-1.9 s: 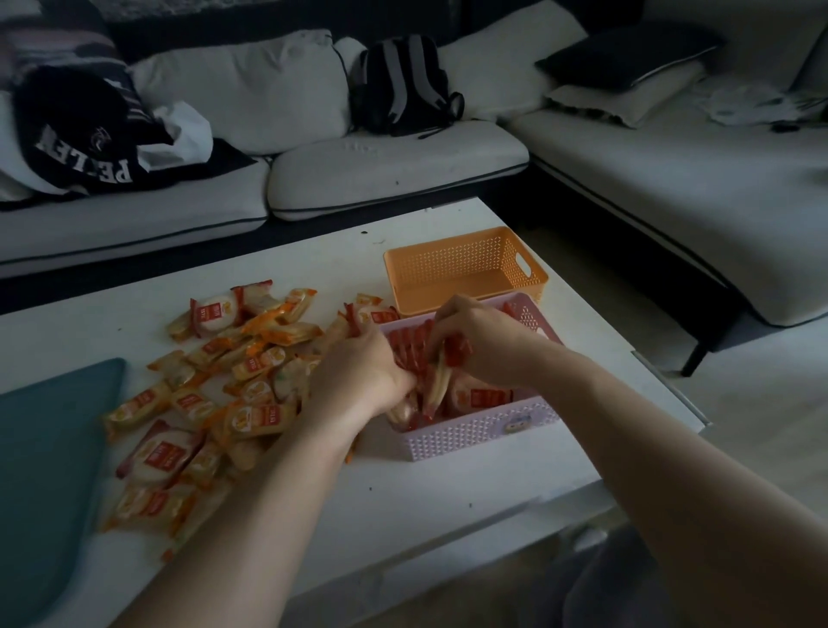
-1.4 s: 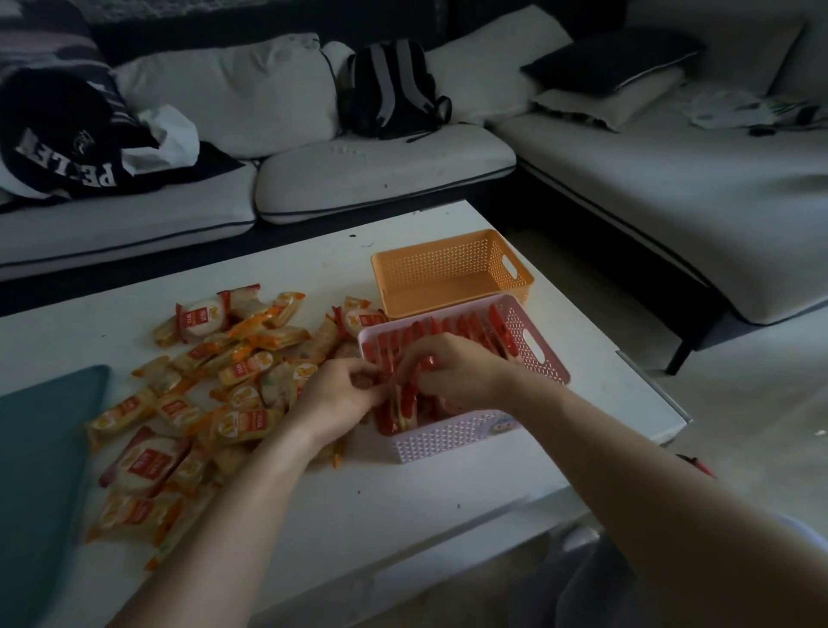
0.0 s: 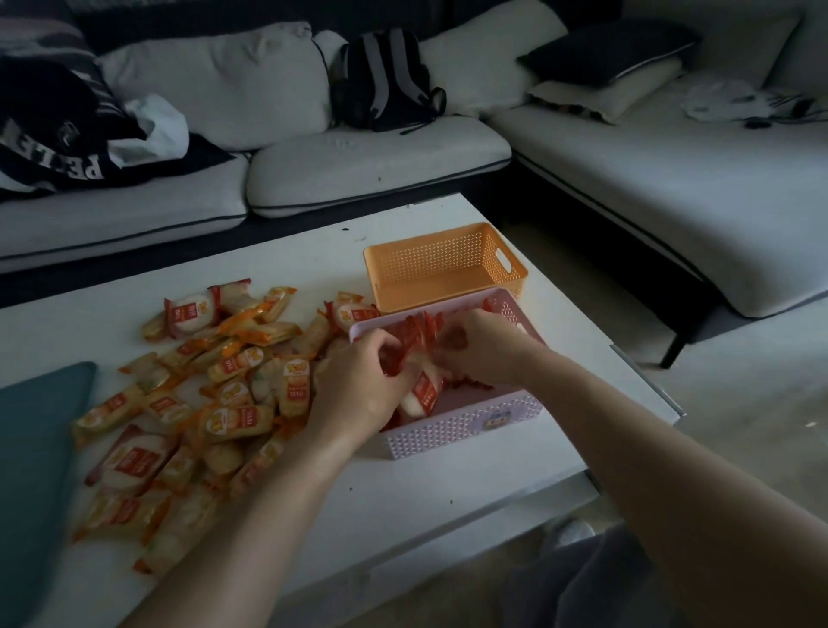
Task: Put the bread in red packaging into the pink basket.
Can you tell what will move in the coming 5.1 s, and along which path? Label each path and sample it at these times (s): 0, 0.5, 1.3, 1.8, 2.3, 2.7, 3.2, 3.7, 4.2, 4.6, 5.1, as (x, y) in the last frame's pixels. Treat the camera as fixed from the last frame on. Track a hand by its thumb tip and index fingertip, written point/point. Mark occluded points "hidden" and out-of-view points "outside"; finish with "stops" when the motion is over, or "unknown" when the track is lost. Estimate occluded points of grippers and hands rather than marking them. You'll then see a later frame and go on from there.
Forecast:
round bread in red wrapper: (420, 386) (411, 401) hidden hidden hidden hidden hidden hidden hidden hidden hidden
round bread in red wrapper: (133, 461) (133, 461) (133, 461) (127, 454) (136, 456) (104, 412) (163, 379) (162, 348) (175, 332) (180, 346) (205, 365)
round bread in red wrapper: hidden hidden hidden (259, 333) (257, 376) (264, 362) (261, 343) (214, 323) (221, 324) (210, 326) (242, 351)
left hand: (419, 354)/(404, 345) (405, 383)/(399, 385) (270, 455)/(289, 416) (154, 477)/(133, 429) (141, 474)/(106, 438) (120, 414)/(92, 403) (171, 366)/(165, 363) (166, 334)/(191, 319) (201, 301)/(205, 304) (194, 313)/(198, 308) (234, 335)/(233, 336)
right hand: (438, 345)/(439, 357) (416, 381)/(425, 397) (324, 386)/(320, 362) (243, 374)/(266, 303) (244, 406)/(266, 341) (246, 396)/(269, 343) (219, 380)/(264, 323) (158, 302)/(218, 299) (206, 306)/(221, 302) (356, 340)/(327, 303) (319, 377)/(331, 357)

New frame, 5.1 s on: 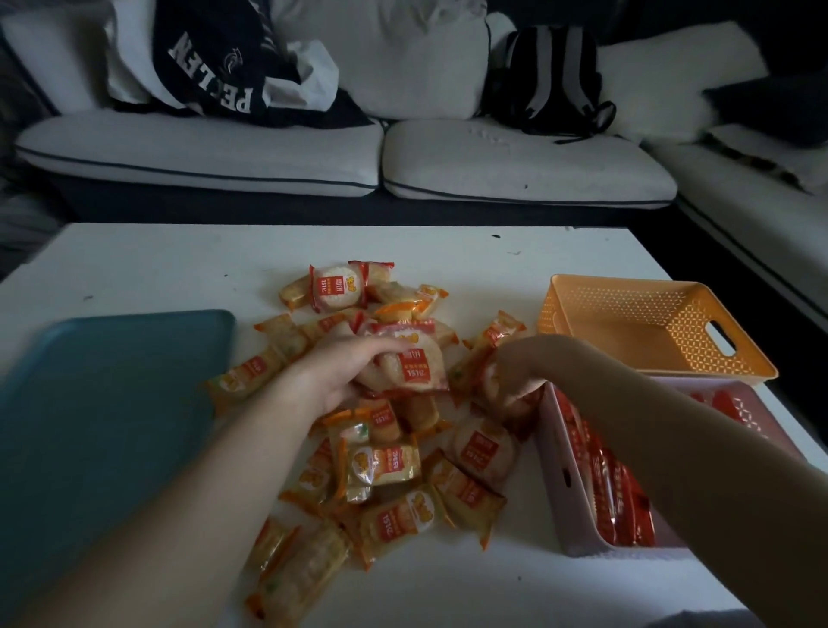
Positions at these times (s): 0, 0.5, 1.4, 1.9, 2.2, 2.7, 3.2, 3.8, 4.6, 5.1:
round bread in red wrapper: (375, 368) (375, 366) (387, 380) (391, 382) (430, 424) (489, 434) hidden hidden hidden hidden
round bread in red wrapper: (411, 361) (406, 356) (412, 361) (410, 364) (449, 391) (488, 392) (710, 461) (748, 505) (639, 397) (684, 416)
round bread in red wrapper: (508, 395) (492, 369) (470, 341) (447, 351) (484, 384) (539, 401) (791, 485) (810, 513) (773, 426) (793, 436)
round bread in red wrapper: hidden hidden (510, 328) (510, 332) (711, 438) outside outside outside stops
left hand: (420, 346)/(396, 336) (411, 338)/(376, 325) (404, 341)/(395, 346) (413, 344)/(422, 351) (449, 363)/(459, 384) (509, 354)/(505, 370) (785, 419)/(661, 356) (783, 478)/(722, 444) (631, 365)/(613, 363) (737, 398)/(717, 383)
right hand: (489, 417)/(492, 390) (487, 398)/(507, 372) (470, 301)/(469, 330) (435, 307)/(440, 340) (481, 337)/(483, 372) (535, 351)/(511, 367) (775, 406)/(811, 388) (767, 421)/(744, 381) (804, 388)/(793, 366) (770, 369)/(744, 373)

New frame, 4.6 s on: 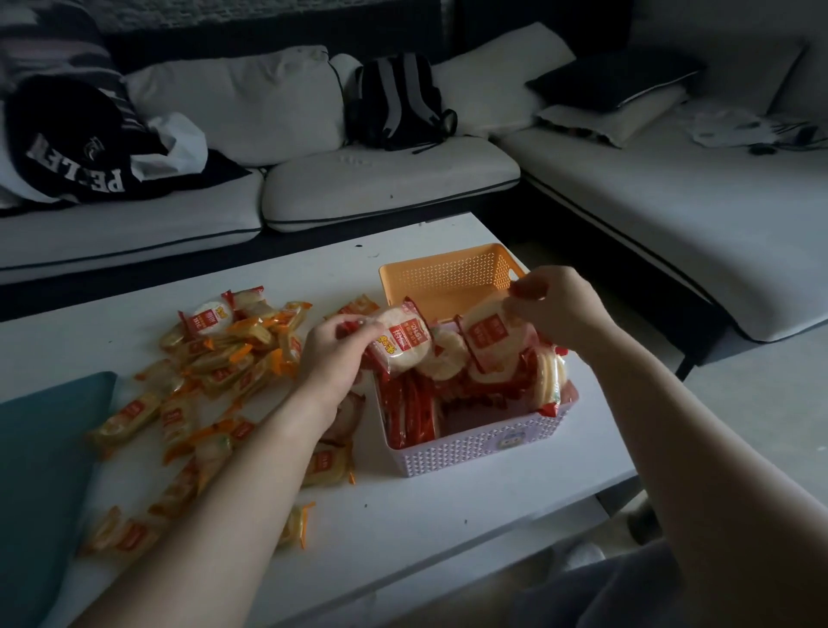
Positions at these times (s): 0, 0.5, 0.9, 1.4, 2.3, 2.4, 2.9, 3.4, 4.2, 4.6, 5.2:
round bread in red wrapper: (400, 339) (410, 342) (438, 346) (392, 343) (404, 335) (428, 330) (483, 331) (477, 366) (450, 404) (461, 410) (461, 410)
round bread in red wrapper: (493, 333) (457, 333) (467, 379) (448, 388) (448, 405) (450, 412) (450, 412) hidden hidden hidden hidden
left hand: (383, 318)/(378, 320) (434, 319)/(429, 313) (458, 357)/(417, 309) (387, 335)/(370, 324) (404, 331)/(389, 319) (437, 345)/(415, 327) (471, 364)/(451, 327) (453, 381)/(439, 365) (451, 360)/(453, 363) (460, 386)/(459, 384) (445, 354)/(438, 357)
right hand: (514, 301)/(512, 288) (454, 293)/(451, 301) (483, 355)/(460, 344) (458, 357)/(426, 354) (464, 349)/(454, 360) (474, 305)/(465, 342) (508, 343)/(489, 313) (491, 355)/(486, 334) (453, 389)/(462, 382) (474, 354)/(485, 326) (506, 309)/(505, 301)

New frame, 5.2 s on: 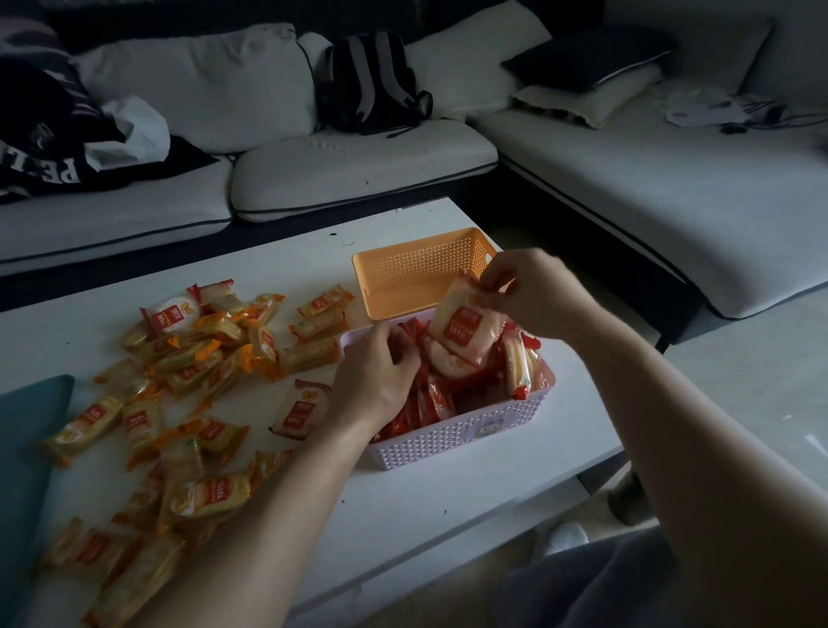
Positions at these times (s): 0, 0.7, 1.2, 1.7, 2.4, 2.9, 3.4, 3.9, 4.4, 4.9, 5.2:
round bread in red wrapper: (517, 365) (517, 365) (517, 365) (517, 365) (517, 365) (517, 365) (528, 366) (505, 319) (510, 357) (487, 374) (496, 385)
round bread in red wrapper: (467, 322) (474, 338) (456, 376) (448, 391) hidden hidden hidden hidden hidden hidden hidden
round bread in red wrapper: (453, 360) (418, 326) (376, 349) (410, 327) (483, 364) (471, 377) (473, 385) (474, 388) (474, 388) hidden hidden
left hand: (419, 343)/(412, 346) (395, 316)/(394, 309) (358, 315)/(341, 308) (385, 296)/(368, 285) (430, 355)/(443, 344) (455, 349)/(478, 356) (455, 343)/(467, 340) (492, 322)/(479, 308) (468, 365)/(482, 368) (470, 333)/(482, 326) (487, 356)/(481, 366)
right hand: (480, 294)/(479, 286) (484, 307)/(482, 299) (470, 347)/(449, 346) (471, 299)/(457, 306) (485, 326)/(477, 295) (496, 320)/(490, 334) (510, 326)/(514, 311) (517, 309)/(513, 284) (517, 319)/(503, 306) (490, 341)/(493, 345) (526, 307)/(528, 305)

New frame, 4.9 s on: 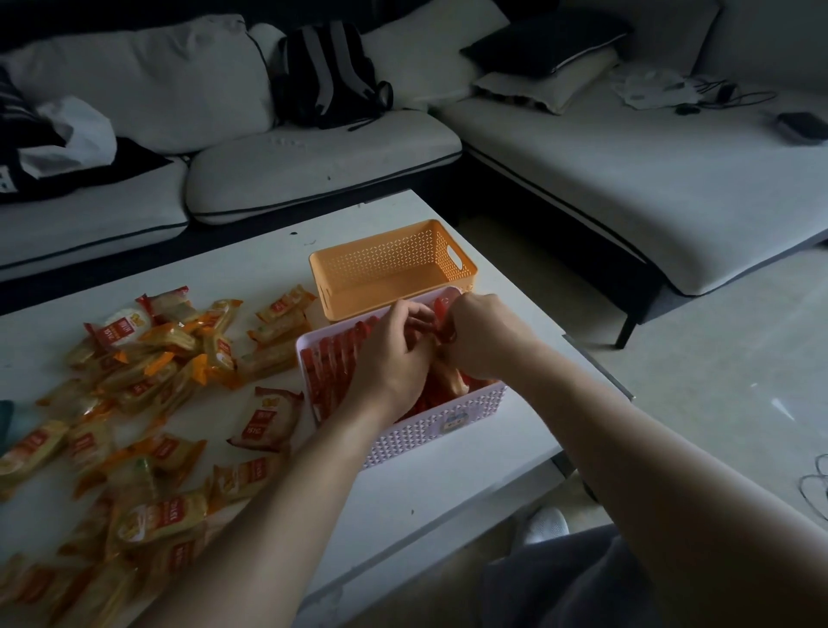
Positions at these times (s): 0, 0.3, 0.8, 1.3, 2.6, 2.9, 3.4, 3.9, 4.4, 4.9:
round bread in red wrapper: (483, 360) (483, 360) (483, 360) (487, 320) (475, 349) (455, 346) (443, 365) hidden hidden hidden
round bread in red wrapper: (267, 420) (267, 420) (267, 420) (267, 420) (267, 420) (267, 420) (233, 431) (231, 425) (114, 418) (76, 357)
left hand: (427, 328)/(438, 320) (446, 350)/(443, 360) (443, 356)/(439, 358) (444, 353)/(442, 353) (459, 331)/(444, 313) (444, 329)/(451, 309) (147, 477)/(159, 460) (136, 536)/(143, 485) (84, 456)/(66, 410) (66, 339)/(54, 344)
right hand: (449, 334)/(453, 339) (484, 297)/(486, 296) (478, 296)/(491, 296) (506, 299)/(507, 294) (468, 329)/(488, 330) (469, 337)/(479, 343) (230, 463)/(232, 456) (220, 434)/(233, 397) (109, 426)/(107, 410) (258, 308)/(264, 293)

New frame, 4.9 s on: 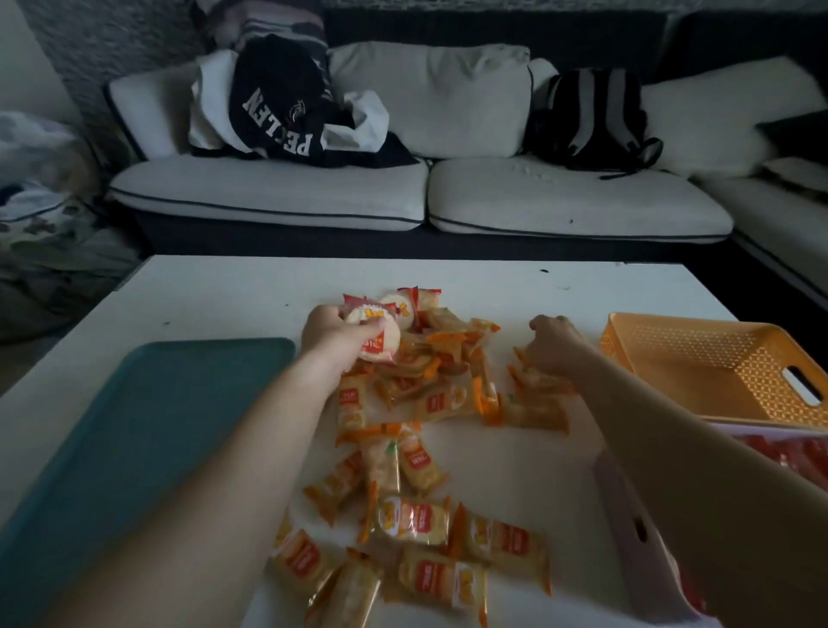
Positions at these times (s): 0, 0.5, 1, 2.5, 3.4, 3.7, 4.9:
round bread in red wrapper: (371, 331) (395, 318) (339, 303) (811, 521) outside outside outside
round bread in red wrapper: (396, 308) (401, 299) (353, 290) hidden hidden outside outside
round bread in red wrapper: (424, 299) (424, 299) (416, 295) hidden hidden hidden (826, 487)
left hand: (384, 316)/(365, 314) (413, 307)/(399, 302) (350, 281)/(334, 277) outside/(811, 451) outside outside outside/(739, 427)
right hand: (536, 348)/(537, 332) (471, 287)/(470, 285) (406, 310)/(417, 290) outside outside outside outside

